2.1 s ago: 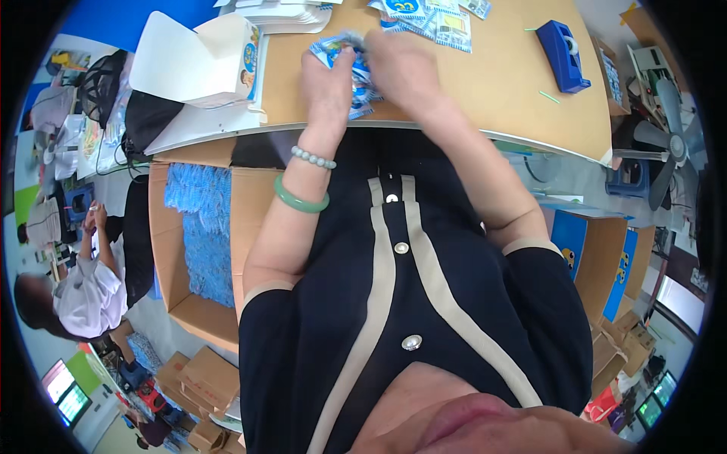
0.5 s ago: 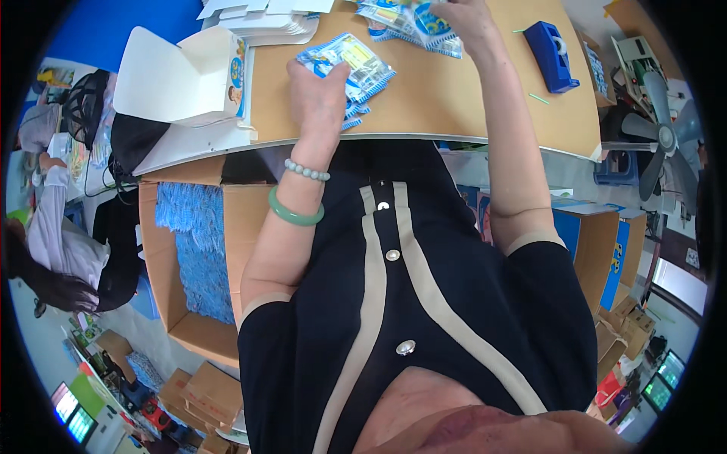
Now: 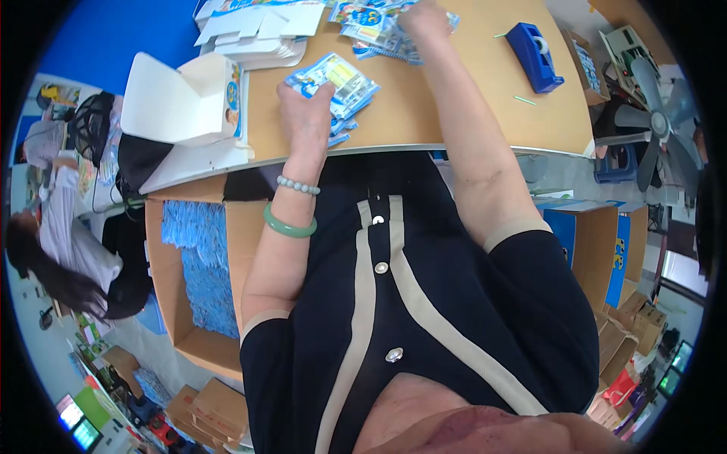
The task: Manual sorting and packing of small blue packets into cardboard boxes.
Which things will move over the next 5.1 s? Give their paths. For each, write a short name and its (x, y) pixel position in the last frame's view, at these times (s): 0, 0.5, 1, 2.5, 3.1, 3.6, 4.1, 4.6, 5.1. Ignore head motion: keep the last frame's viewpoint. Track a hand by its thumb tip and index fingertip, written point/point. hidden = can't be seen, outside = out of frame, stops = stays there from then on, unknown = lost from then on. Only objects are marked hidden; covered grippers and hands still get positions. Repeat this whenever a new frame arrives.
stack of blue packets: (335, 93) (339, 89) (340, 86) (350, 87) (345, 83) (349, 85) (275, 63) (195, 93) (242, 84)
left hand: (329, 83)/(305, 83) (339, 78)/(310, 78) (346, 67)/(312, 63) (347, 77)/(313, 71) (346, 72)/(305, 71) (349, 78)/(307, 77) (269, 57)/(232, 66) (188, 87)/(166, 98) (240, 73)/(215, 79)
right hand: (421, 13)/(426, 11) (358, 67)/(374, 49) (351, 103)/(359, 82) (370, 17)/(375, 8) (369, 71)/(378, 54) (377, 87)/(377, 66) (296, 83)/(285, 31) (215, 100)/(200, 78) (261, 98)/(254, 80)

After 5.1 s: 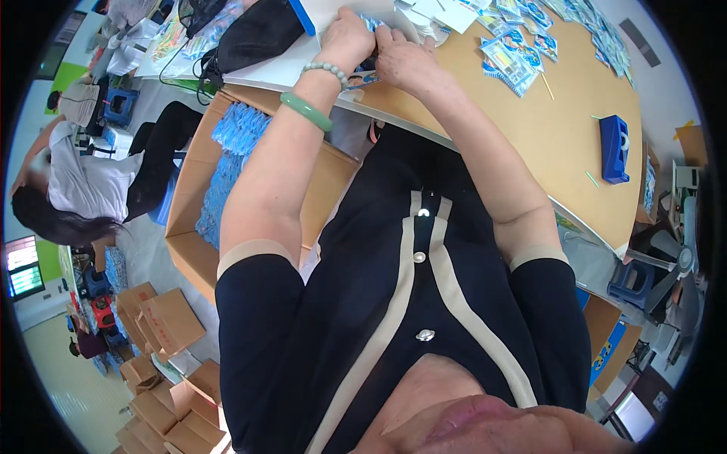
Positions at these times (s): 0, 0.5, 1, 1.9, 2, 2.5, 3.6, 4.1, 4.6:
white cardboard display box: (369, 48) (369, 48) (362, 55) (370, 47) (368, 48) (368, 47) (353, 34) (345, 38) (345, 38)
stack of blue packets: (371, 40) (368, 44) (353, 56) (373, 45) (373, 45) (374, 47) (358, 40) (348, 41) (348, 41)
left hand: (374, 30)/(347, 22) (345, 25)/(341, 19) (324, 55)/(321, 55) (349, 49)/(347, 41) (360, 57)/(357, 50) (352, 66)/(352, 59) (364, 64)/(367, 60) (485, 104)/(484, 108) (488, 83)/(488, 90)
right hand: (385, 59)/(385, 42) (401, 54)/(403, 51) (347, 43)/(335, 41) (406, 20)/(400, 12) (396, 32)/(393, 22) (398, 34)/(406, 26) (514, 70)/(521, 67) (537, 91)/(540, 90) (486, 90)/(485, 88)

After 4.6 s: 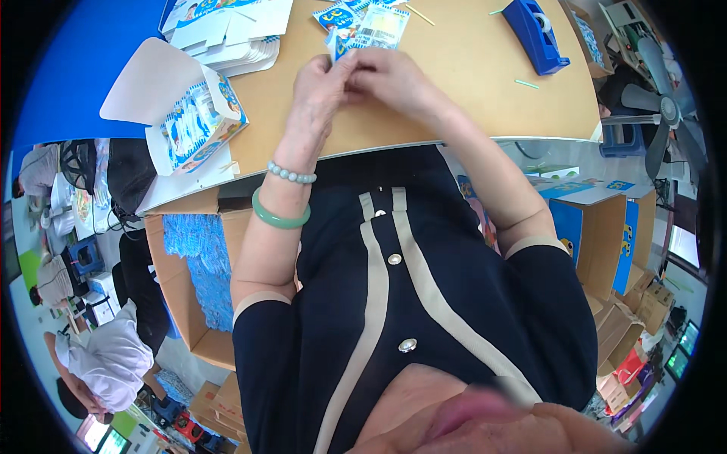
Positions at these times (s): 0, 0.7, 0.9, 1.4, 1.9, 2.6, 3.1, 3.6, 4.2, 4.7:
stack of blue packets: (342, 45) (328, 67) (324, 65) (315, 79) (321, 81) (316, 86) (317, 50) (332, 70) (332, 72) (333, 56)
left hand: (348, 59)/(355, 64) (335, 73)/(330, 58) (333, 73)/(328, 56) (307, 69)/(309, 61) (311, 71)/(312, 64) (307, 75)/(307, 69) (323, 51)/(323, 52) (321, 56)/(319, 56) (319, 59)/(321, 54) (330, 45)/(325, 50)
right hand: (350, 70)/(350, 64) (409, 35)/(419, 21) (403, 40)/(410, 29) (358, 39)/(352, 24) (372, 15)/(383, 7) (354, 31)/(359, 23) (337, 63)/(343, 51) (347, 1)/outside outside (363, 52)/(355, 35)

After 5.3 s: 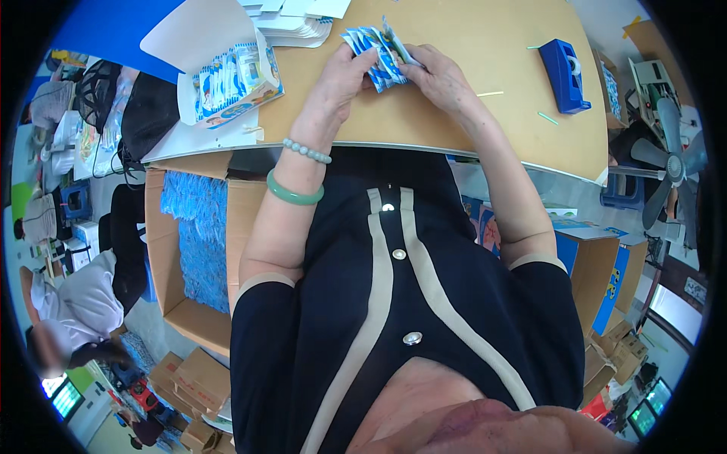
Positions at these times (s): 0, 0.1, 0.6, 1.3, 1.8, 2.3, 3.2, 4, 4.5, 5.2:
stack of blue packets: (379, 56) (380, 54) (375, 53) (379, 68) (372, 68) (367, 75) (371, 75) (369, 72) (372, 74) (365, 67)
loose bunch of blue packets: hidden hidden hidden outside (458, 41) (452, 42) (460, 46) stops
left hand: (378, 48)/(379, 44) (379, 50)/(380, 45) (395, 45)/(383, 45) (382, 58)/(360, 57) (376, 58)/(359, 55) (368, 63)/(354, 60) (369, 67)/(352, 63) (368, 61)/(336, 60) (370, 69)/(339, 70) (367, 64)/(340, 65)
right hand: (403, 64)/(403, 48) (404, 64)/(404, 49) (391, 85)/(395, 53) outside (464, 39)/(466, 16) (460, 37)/(468, 23) (464, 35)/(474, 29) (395, 69)/(386, 57) outside (399, 44)/(401, 42)

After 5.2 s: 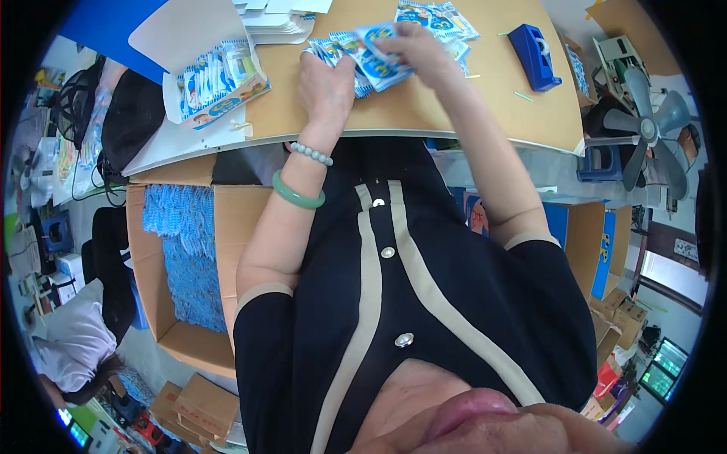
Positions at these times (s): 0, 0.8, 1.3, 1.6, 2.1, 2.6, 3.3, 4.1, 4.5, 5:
stack of blue packets: (346, 62) (348, 62) (346, 60) (351, 64) (360, 62) (362, 59) (356, 58) (364, 59) stops
left hand: (349, 59)/(322, 62) (355, 53)/(334, 52) (351, 54)/(318, 52) (354, 59)/(317, 54) (362, 60)/(322, 59) (364, 58)/(325, 58) (365, 60)/(320, 53) (371, 64)/(323, 58) stops
right hand: (378, 38)/(379, 37) (372, 61)/(378, 49) (363, 87)/(362, 61) (401, 49)/(398, 32) (423, 1)/outside (425, 11)/(433, 7) (390, 50)/(396, 43) (450, 20)/(453, 19) (440, 39)/(442, 36) (408, 39)/(419, 26)

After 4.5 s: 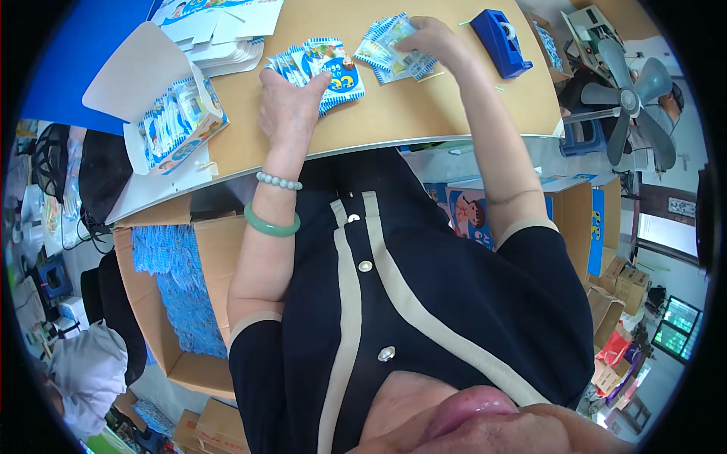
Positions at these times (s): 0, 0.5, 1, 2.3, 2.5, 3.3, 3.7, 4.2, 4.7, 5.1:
white cardboard display box: (173, 117) (173, 117) (173, 117) (173, 117) (174, 115) (273, 105) (288, 102) (286, 102) (290, 99) (285, 95)
stack of blue packets: (320, 73) (324, 68) (312, 62) (161, 102) (168, 104) (274, 104) (271, 110) (261, 121) (263, 110) (300, 92)
left hand: (329, 76)/(279, 78) (330, 76)/(280, 77) (334, 72)/(291, 69) (167, 106)/(145, 115) (168, 116)/(151, 122) (240, 116)/(240, 115) (246, 86)/(237, 82) (225, 116)/(227, 108) (233, 113)/(232, 104) (287, 101)/(274, 89)
right hand: (399, 39)/(401, 34) (364, 45)/(373, 29) (337, 76)/(337, 56) (191, 115)/(186, 103) (193, 118)/(189, 105) (312, 81)/(310, 58) (277, 114)/(260, 95) (265, 125)/(238, 119) (277, 122)/(254, 121) (347, 74)/(338, 61)

